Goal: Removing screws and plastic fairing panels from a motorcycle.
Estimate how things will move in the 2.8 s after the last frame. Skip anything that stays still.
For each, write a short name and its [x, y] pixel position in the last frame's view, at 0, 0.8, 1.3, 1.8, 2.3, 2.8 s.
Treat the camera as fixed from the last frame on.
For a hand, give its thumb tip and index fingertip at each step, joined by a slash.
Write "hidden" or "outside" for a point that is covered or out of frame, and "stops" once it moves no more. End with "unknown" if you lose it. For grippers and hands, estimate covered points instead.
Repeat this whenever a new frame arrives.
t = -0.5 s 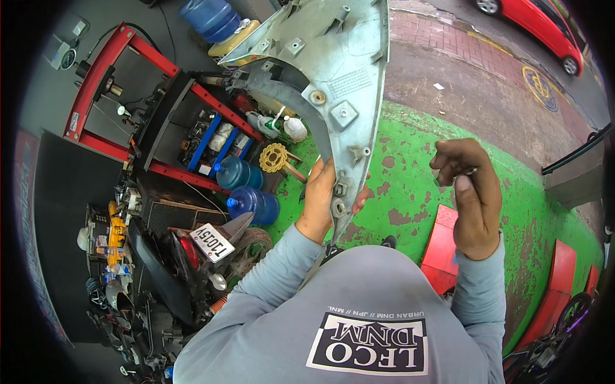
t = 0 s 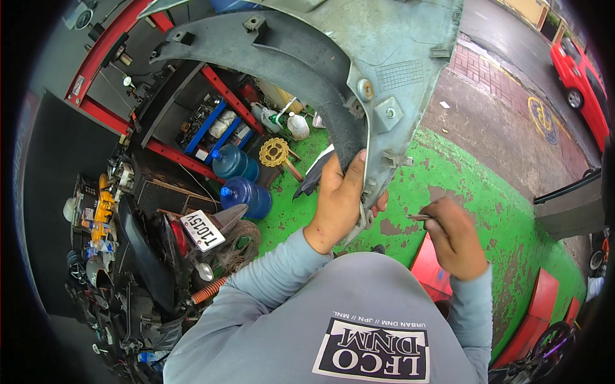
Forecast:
grey plastic fairing panel with dark curved trim: [351, 58] [224, 46] [185, 58] [173, 69] [166, 70] [152, 80]
long screwdriver with dark handle: [425, 218] [472, 218] [435, 268] [447, 198] [249, 239] [224, 259]
left hand: [362, 152]/[378, 160] [285, 120]/[326, 116] [238, 118]/[273, 107] [222, 124]/[252, 112] [206, 135]/[239, 125] [193, 144]/[225, 138]
right hand: [431, 225]/[424, 211] [466, 240]/[490, 178] [443, 283]/[452, 276] [444, 178]/[435, 141] [225, 214]/[242, 195] [203, 228]/[211, 217]

